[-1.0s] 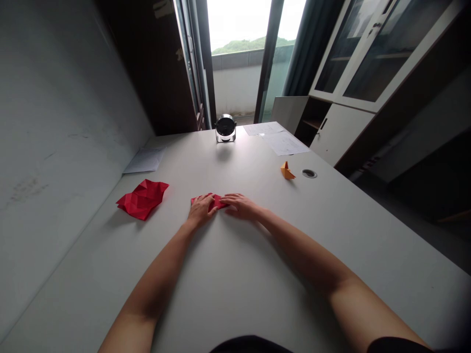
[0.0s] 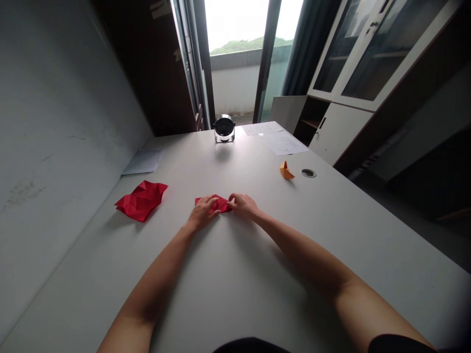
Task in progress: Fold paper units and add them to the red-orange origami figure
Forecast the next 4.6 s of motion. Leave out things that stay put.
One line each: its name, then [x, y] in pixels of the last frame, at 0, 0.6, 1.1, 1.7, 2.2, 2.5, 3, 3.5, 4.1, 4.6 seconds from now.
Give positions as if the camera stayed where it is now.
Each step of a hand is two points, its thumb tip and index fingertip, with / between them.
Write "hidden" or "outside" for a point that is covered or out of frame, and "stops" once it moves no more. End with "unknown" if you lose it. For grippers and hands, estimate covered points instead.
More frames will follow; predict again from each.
folded red origami paper: [218, 204] [215, 197] [214, 196] [217, 201] [220, 201] [221, 205] [223, 200] [226, 203] [227, 207] [227, 209]
left hand: [219, 211]/[220, 200] [211, 199]/[203, 185] [203, 194]/[202, 187] [209, 196]/[211, 190] [218, 205]/[224, 203] [215, 207]/[222, 204] [215, 201]/[217, 200] [217, 203]/[218, 204] [219, 208]/[221, 208] [218, 206]/[220, 209]

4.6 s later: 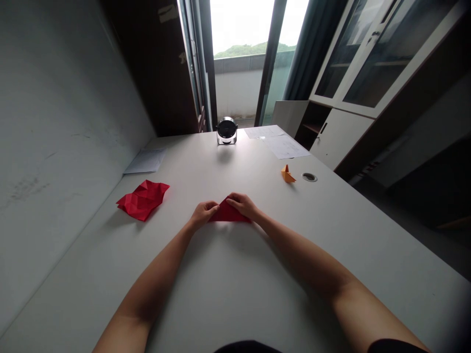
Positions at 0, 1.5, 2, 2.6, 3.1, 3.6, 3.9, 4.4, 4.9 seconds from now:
folded red origami paper: [228, 211] [234, 204] [233, 203] [227, 198] [227, 198] [227, 198] [226, 198] [225, 198] [221, 201]
left hand: [220, 207]/[221, 210] [217, 203]/[218, 208] [213, 199]/[211, 206] [204, 193]/[211, 197] [222, 204]/[221, 200] [223, 206]/[222, 201] [223, 205]/[222, 201] [221, 204]/[220, 200] [219, 201]/[222, 200]
right hand: [227, 200]/[227, 203] [237, 190]/[237, 194] [238, 189]/[237, 193] [234, 192]/[232, 194] [233, 193]/[230, 193] [233, 193]/[230, 192] [232, 194]/[229, 193] [232, 194]/[229, 193] [229, 198]/[229, 189]

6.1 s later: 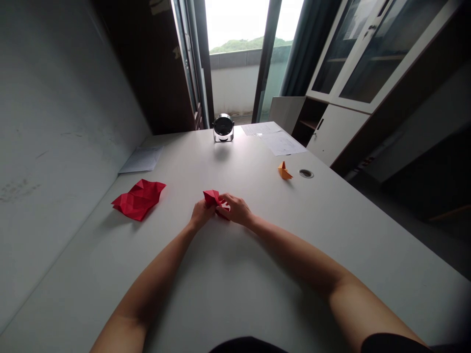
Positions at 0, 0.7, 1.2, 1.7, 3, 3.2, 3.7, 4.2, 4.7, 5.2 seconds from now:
folded red origami paper: [215, 201] [217, 205] [215, 207] [219, 207] [218, 200] [218, 199] [221, 205] [223, 209] [225, 214] [218, 207]
left hand: [218, 205]/[219, 204] [214, 202]/[214, 203] [212, 201]/[213, 192] [216, 200]/[215, 192] [210, 196]/[214, 194] [215, 199]/[216, 196] [216, 201]/[218, 202] [218, 204]/[221, 205] [220, 206]/[219, 213] [213, 199]/[216, 204]
right hand: [219, 207]/[219, 201] [225, 201]/[222, 199] [223, 204]/[222, 206] [227, 199]/[225, 197] [227, 195]/[228, 199] [226, 196]/[227, 195] [225, 197]/[225, 198] stops

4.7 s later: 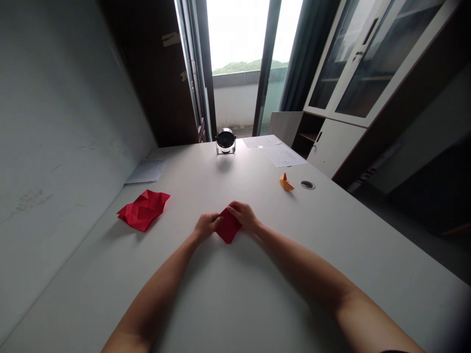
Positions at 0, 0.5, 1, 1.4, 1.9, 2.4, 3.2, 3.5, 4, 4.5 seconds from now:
folded red origami paper: [228, 226] [221, 218] [218, 212] [218, 212] [219, 216] [226, 217] [224, 221] [223, 224] [222, 225] [222, 219]
left hand: [223, 218]/[222, 225] [216, 210]/[218, 215] [210, 206]/[213, 212] [210, 205]/[213, 211] [213, 208]/[217, 211] [222, 216]/[220, 216] [220, 214]/[221, 214] [217, 212]/[218, 218] stops
right hand: [228, 208]/[228, 211] [228, 209]/[228, 212] [231, 205]/[230, 208] [233, 206]/[231, 203] [226, 214]/[223, 214] [228, 208]/[231, 212] [226, 212]/[226, 214] [225, 213]/[226, 217] [224, 214]/[226, 218] [222, 217]/[219, 215]

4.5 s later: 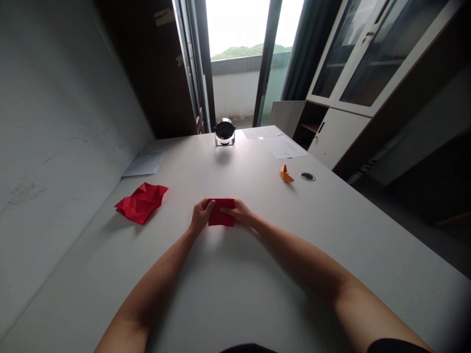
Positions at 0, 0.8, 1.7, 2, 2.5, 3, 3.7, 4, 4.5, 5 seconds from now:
folded red origami paper: [222, 212] [222, 211] [222, 210] [222, 212] [225, 215] [221, 205] [224, 205] [217, 204] [211, 201] [217, 205]
left hand: [215, 203]/[215, 208] [216, 203]/[218, 207] [216, 203]/[218, 208] [217, 204]/[219, 207] [219, 207]/[220, 209] [213, 202]/[213, 207] [217, 204]/[218, 205] [211, 199]/[213, 200] [204, 196]/[207, 197] [210, 199]/[212, 203]
right hand: [221, 210]/[218, 208] [223, 207]/[220, 207] [234, 192]/[233, 200] [226, 201]/[227, 204] [228, 198]/[232, 206] [232, 194]/[229, 197] [222, 206]/[221, 207] [221, 212]/[219, 211] [221, 215]/[221, 215] [224, 204]/[221, 203]

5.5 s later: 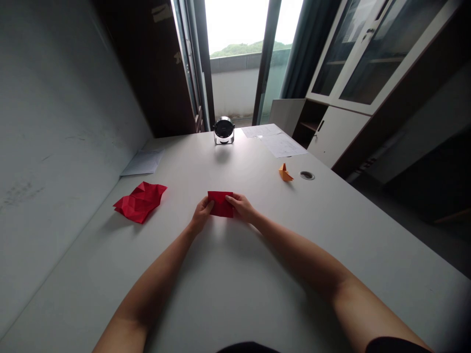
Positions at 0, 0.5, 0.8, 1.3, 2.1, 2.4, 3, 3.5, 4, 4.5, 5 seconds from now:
left hand: [215, 201]/[218, 199] [218, 205]/[217, 205] [215, 203]/[213, 204] [207, 198]/[208, 191] [212, 199]/[212, 198] [213, 200]/[214, 202] [213, 200]/[214, 205] [215, 202]/[217, 203] [219, 205]/[217, 207] stops
right hand: [227, 197]/[223, 199] [223, 200]/[224, 204] [223, 201]/[222, 198] [226, 200]/[224, 193] [225, 198]/[226, 202] [224, 199]/[226, 204] [220, 208]/[220, 208] [221, 208]/[220, 210] [229, 196]/[229, 204] [230, 195]/[230, 201] [225, 200]/[225, 204]

